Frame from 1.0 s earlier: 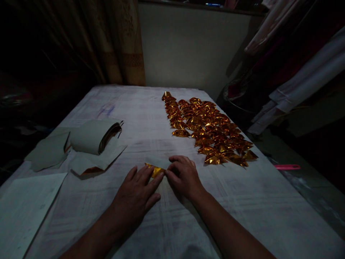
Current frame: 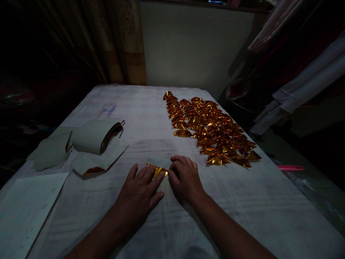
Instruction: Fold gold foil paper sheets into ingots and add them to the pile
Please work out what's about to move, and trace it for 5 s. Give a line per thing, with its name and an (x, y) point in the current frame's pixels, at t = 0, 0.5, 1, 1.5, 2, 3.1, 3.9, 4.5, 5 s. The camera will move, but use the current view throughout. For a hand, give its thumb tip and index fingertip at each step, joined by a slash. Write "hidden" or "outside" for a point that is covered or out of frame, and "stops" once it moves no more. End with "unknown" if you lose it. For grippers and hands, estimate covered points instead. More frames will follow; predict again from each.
left hand: (163, 190)/(165, 174) (163, 189)/(165, 173) (158, 194)/(164, 178) (159, 191)/(164, 177) (159, 193)/(164, 178) (150, 176)/(152, 170) (155, 178)/(154, 174) (155, 180)/(153, 181) (154, 179)/(149, 185)
right hand: (171, 170)/(170, 172) (168, 170)/(169, 172) (170, 170)/(170, 172) (164, 170)/(169, 171) (165, 167)/(169, 167) (163, 182)/(160, 174) (163, 181)/(162, 175) (169, 174)/(167, 174) (168, 171)/(172, 173)

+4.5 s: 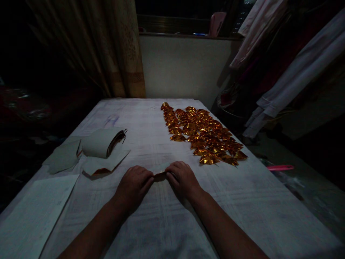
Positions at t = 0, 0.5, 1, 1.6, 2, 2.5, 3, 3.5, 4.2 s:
left hand: (154, 179)/(153, 181) (153, 178)/(149, 184) (152, 177)/(148, 184) (152, 179)/(154, 177) (151, 178)/(153, 178) (160, 192)/(161, 174) (150, 196)/(153, 182) (153, 183)/(152, 178) (158, 187)/(164, 185)
right hand: (167, 174)/(164, 174) (166, 171)/(169, 174) (166, 171)/(170, 173) (163, 174)/(160, 166) (165, 184)/(164, 168) (165, 185)/(165, 167) (165, 184)/(164, 169) (169, 185)/(166, 174) (173, 181)/(165, 173)

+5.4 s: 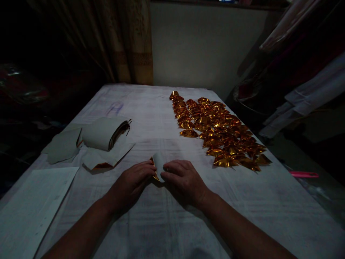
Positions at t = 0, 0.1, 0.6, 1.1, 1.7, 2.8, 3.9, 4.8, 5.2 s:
gold foil paper sheet: (157, 168) (157, 169) (155, 171) (154, 170) (154, 172) (154, 171) (165, 162) stops
left hand: (151, 177)/(159, 175) (152, 179)/(160, 177) (154, 187)/(162, 186) (150, 192)/(161, 185) (151, 195)/(163, 188) (150, 194)/(163, 187) (154, 170)/(157, 173) (164, 176)/(169, 169) (163, 176)/(168, 172)
right hand: (166, 178)/(161, 176) (165, 181)/(161, 180) (164, 180)/(162, 181) (162, 177)/(162, 177) (160, 175)/(162, 176) (160, 177)/(164, 171) (180, 165)/(169, 154) (173, 168)/(170, 166) (172, 171)/(170, 170)

